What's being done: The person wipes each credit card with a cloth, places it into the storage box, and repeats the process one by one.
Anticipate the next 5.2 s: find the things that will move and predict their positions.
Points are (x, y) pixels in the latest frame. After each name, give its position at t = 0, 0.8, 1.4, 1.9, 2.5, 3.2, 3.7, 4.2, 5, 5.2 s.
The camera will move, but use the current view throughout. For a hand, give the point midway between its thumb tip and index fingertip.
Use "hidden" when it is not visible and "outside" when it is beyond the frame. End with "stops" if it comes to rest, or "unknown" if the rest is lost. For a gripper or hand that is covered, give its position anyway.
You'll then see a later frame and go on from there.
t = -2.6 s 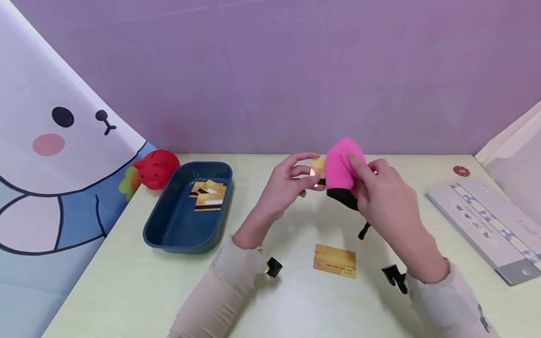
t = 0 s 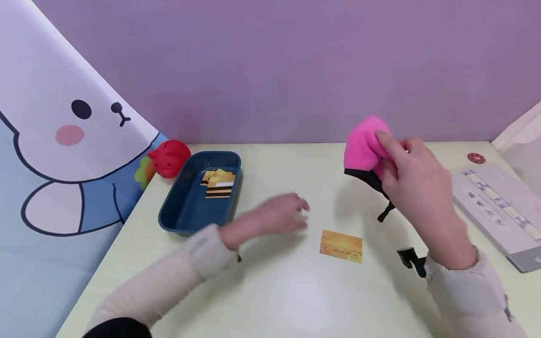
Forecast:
pink cloth with black trim: hidden (368, 150) (408, 128) (364, 136) (346, 153) (385, 141) (351, 147) (351, 151) (383, 141) (384, 141)
gold credit card: (341, 246) (347, 249) (335, 172) (331, 153) (327, 148) (322, 141) (321, 145) (323, 144) (326, 142) (329, 145)

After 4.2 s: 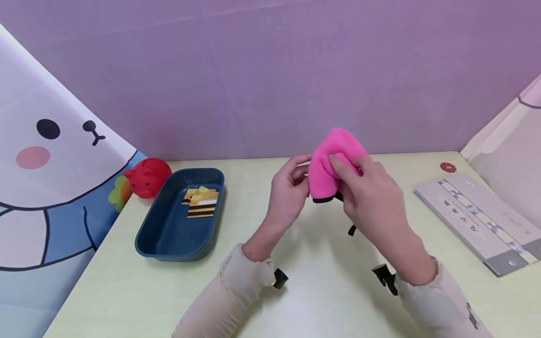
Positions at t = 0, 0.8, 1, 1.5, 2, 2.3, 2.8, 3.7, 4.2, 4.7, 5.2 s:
pink cloth with black trim: (334, 164) (364, 154) (365, 153) (367, 151) (342, 159) (333, 167) (351, 169) (329, 169) (334, 171) (358, 170) (365, 168)
gold credit card: (307, 156) (310, 155) (313, 157) (311, 160) (313, 166) (317, 168) (325, 172) hidden hidden (324, 173) (234, 158)
left hand: (314, 166) (299, 157) (300, 161) (297, 165) (306, 160) (315, 173) (314, 165) (311, 172) (314, 170) (307, 164) (223, 149)
right hand: (337, 171) (375, 154) (377, 152) (382, 150) (353, 161) (339, 173) (364, 163) (335, 176) (342, 173) (370, 163) (379, 162)

